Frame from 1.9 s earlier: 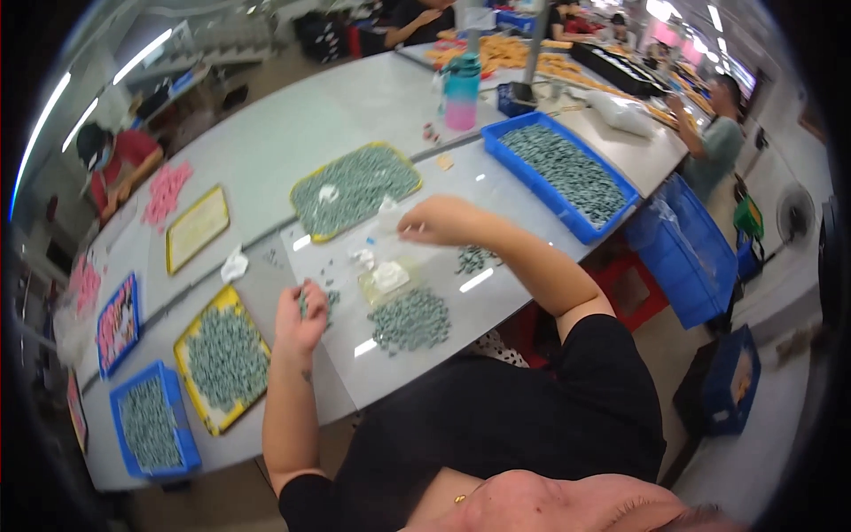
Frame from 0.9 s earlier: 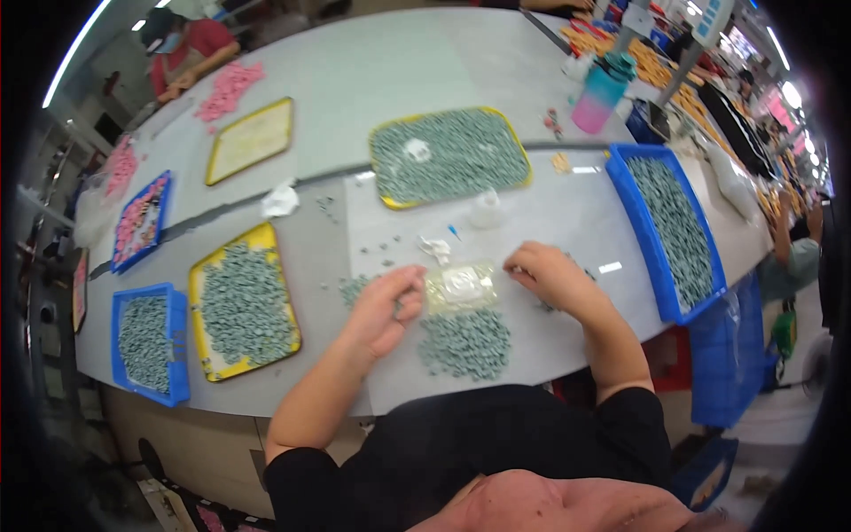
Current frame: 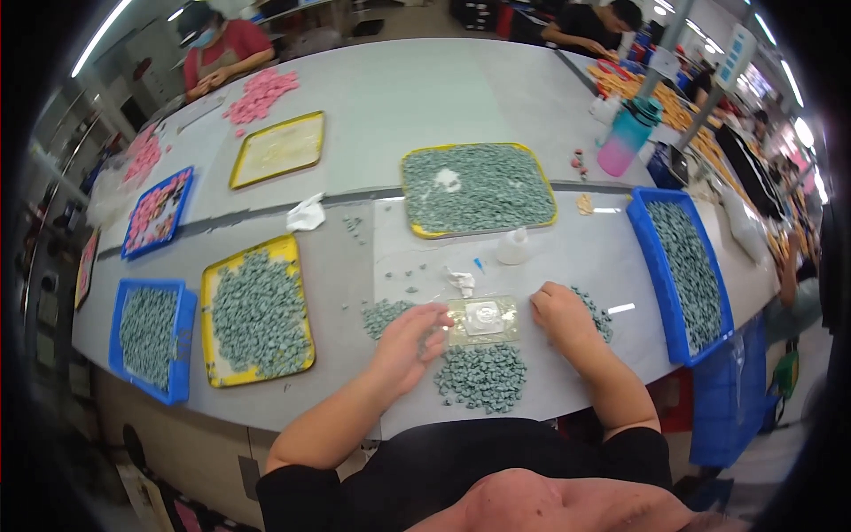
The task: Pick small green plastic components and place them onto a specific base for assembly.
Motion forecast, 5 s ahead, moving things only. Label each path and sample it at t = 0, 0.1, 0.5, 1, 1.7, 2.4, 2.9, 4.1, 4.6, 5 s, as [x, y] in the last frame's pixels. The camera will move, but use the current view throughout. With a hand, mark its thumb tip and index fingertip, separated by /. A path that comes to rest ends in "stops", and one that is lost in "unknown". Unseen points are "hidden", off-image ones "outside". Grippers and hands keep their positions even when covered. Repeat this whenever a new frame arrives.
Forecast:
handful of small green plastic parts: [424, 340] [425, 339] [436, 351] [446, 356] [450, 355] [457, 362] [438, 353] hidden hidden hidden
small green plastic cap: hidden hidden hidden hidden hidden hidden [511, 292] [482, 314] [471, 330] [464, 334]
left hand: [433, 319]/[442, 309] [431, 321]/[440, 313] [452, 322]/[455, 315] [461, 319]/[463, 313] [463, 323]/[465, 318] [466, 327]/[471, 339] [451, 320]/[455, 331] [451, 317]/[448, 342] [462, 320]/[455, 349] [457, 324]/[448, 354]
right hand: [539, 310]/[540, 307] [539, 311]/[539, 306] [548, 315]/[547, 311] [553, 318]/[552, 315] [555, 322]/[556, 319] [554, 319]/[553, 317] [521, 307]/[517, 294] [488, 319]/[486, 319] [484, 343]/[481, 330] [477, 346]/[474, 333]

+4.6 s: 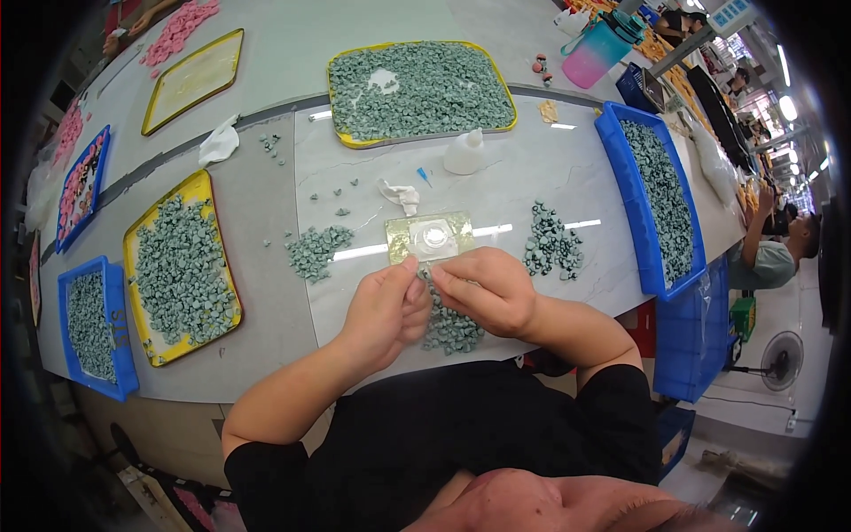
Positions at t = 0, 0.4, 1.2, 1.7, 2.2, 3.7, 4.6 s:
handful of small green plastic parts: hidden hidden hidden [395, 325] [390, 281] [382, 278] [384, 275]
left hand: [413, 256]/[406, 298] [406, 262]/[396, 306] [419, 280]/[412, 321] [419, 280]/[435, 286] [411, 266]/[424, 259] [408, 270]/[413, 258] [405, 260]/[406, 270]
right hand: [446, 287]/[442, 272] [436, 293]/[432, 276] [498, 255]/[488, 243] [514, 270]/[510, 261] [509, 266]/[505, 255] [471, 255]/[459, 234] [452, 253]/[452, 250]

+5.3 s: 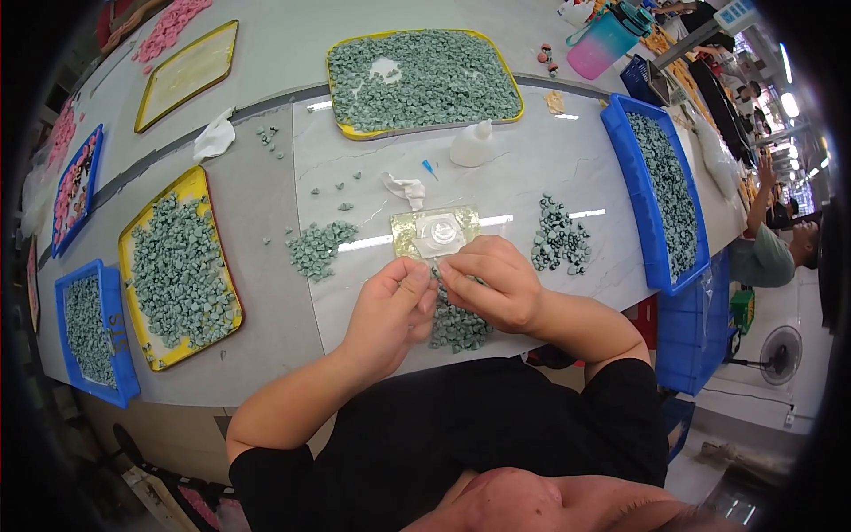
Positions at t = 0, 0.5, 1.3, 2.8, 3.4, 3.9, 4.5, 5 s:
handful of small green plastic parts: hidden hidden hidden hidden [420, 300] [400, 303] hidden hidden
left hand: [421, 265]/[426, 285] [419, 269]/[424, 282] [450, 295]/[450, 304] [455, 289]/[460, 300] [422, 269]/[427, 269] [405, 266]/[421, 259] [412, 268]/[424, 253] [406, 265]/[416, 263]
right hand: [451, 289]/[449, 271] [451, 278]/[442, 261] [546, 212]/[539, 195] [489, 313]/[483, 297] [529, 232]/[532, 217] [522, 230]/[526, 230] [523, 232]/[524, 230] [510, 235]/[515, 231]

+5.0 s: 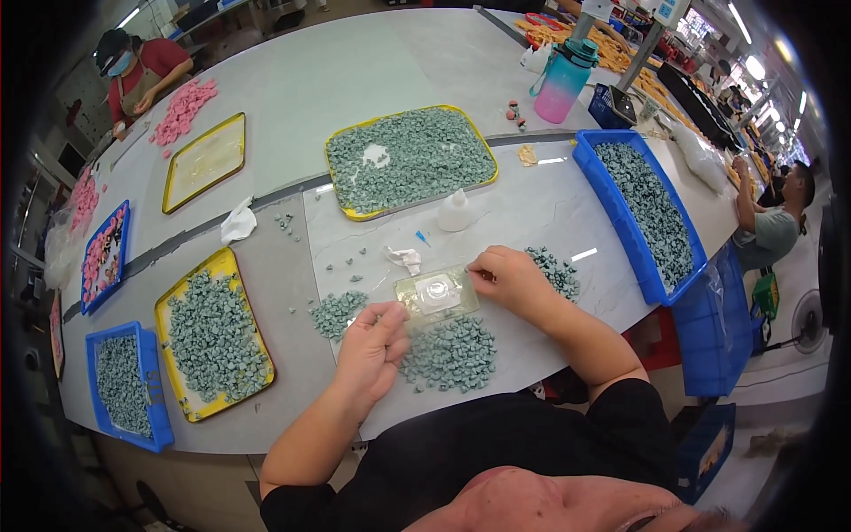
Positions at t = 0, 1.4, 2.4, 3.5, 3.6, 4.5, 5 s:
handful of small green plastic parts: hidden [380, 319] hidden [417, 340] [417, 343] hidden hidden
small green plastic cap: [467, 270] [436, 282] [417, 311] hidden hidden hidden hidden
left hand: [392, 308]/[402, 307] [399, 310]/[403, 303] [406, 310]/[420, 322] [426, 317]/[440, 313] [422, 315]/[433, 313] [458, 324]/[469, 329] [451, 321]/[458, 334]
right hand: [477, 276]/[481, 272] [456, 295]/[442, 282] [434, 321]/[426, 309] [530, 286]/[529, 284] [536, 286]/[537, 285] [486, 331]/[482, 315] [483, 335]/[475, 324]

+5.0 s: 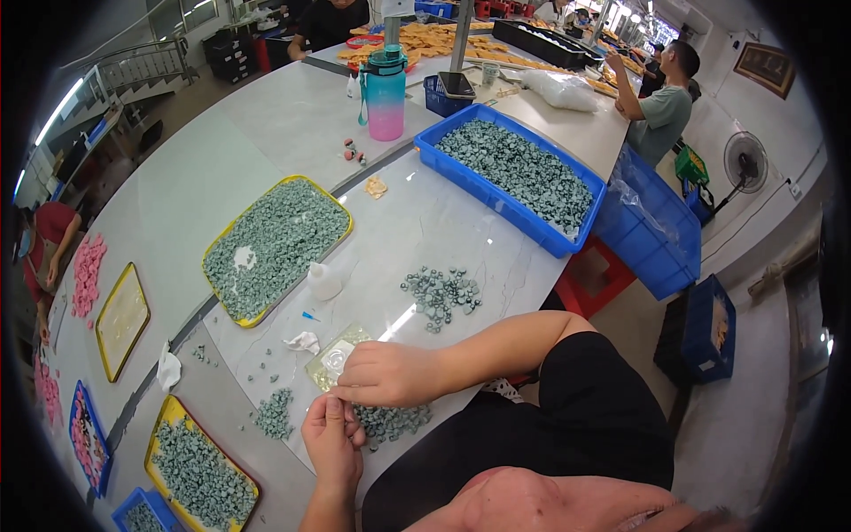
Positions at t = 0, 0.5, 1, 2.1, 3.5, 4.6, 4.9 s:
small green plastic cap: hidden hidden hidden hidden [320, 352] [316, 374] [318, 383]
left hand: [330, 395]/[344, 402] [316, 392]/[327, 385] [311, 393]/[316, 382] [293, 397]/[310, 401] [304, 393]/[318, 407] [306, 391]/[318, 413] [310, 390]/[321, 411]
right hand: [359, 397]/[346, 392] [356, 351]/[347, 341] [356, 354]/[339, 346] [352, 362]/[338, 353] [345, 352]/[325, 347] [320, 371]/[325, 374] [330, 384]/[322, 375]

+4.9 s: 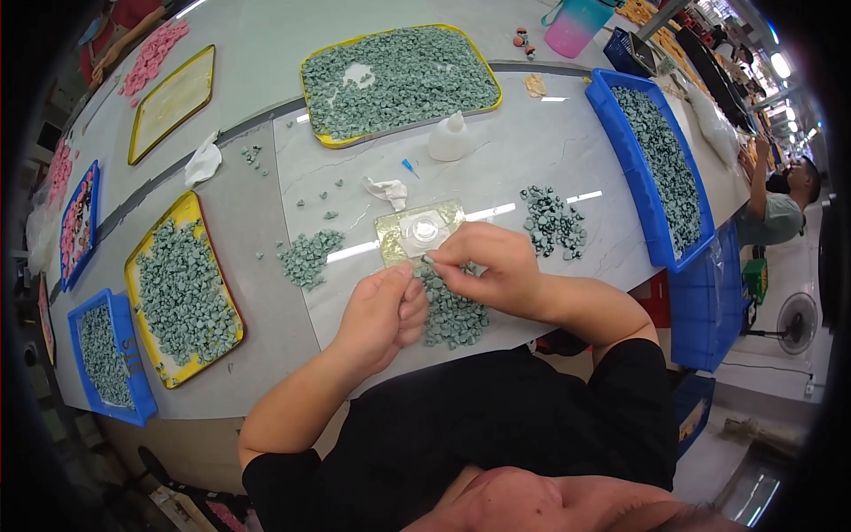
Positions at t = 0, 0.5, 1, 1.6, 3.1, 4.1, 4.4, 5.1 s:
pile of dark green plastic caps: [553, 222] [553, 222] [553, 222] [553, 222] [551, 224] [501, 205] [512, 204] [512, 204]
small green plastic cap: [427, 259] [410, 273] [407, 282] [406, 276] hidden hidden hidden hidden
left hand: [406, 262]/[408, 295] [396, 264]/[404, 296] [390, 278]/[401, 309] [390, 278]/[401, 306] [417, 290]/[416, 328] [404, 288]/[417, 291] [413, 293]/[427, 284] [447, 269]/[452, 266]
right hand: [440, 267]/[439, 253] [431, 290]/[423, 273] [420, 298]/[417, 284] [418, 288]/[410, 273] [549, 269]/[561, 171] [515, 212]/[517, 184] [520, 183]/[518, 178] [531, 229]/[527, 214]

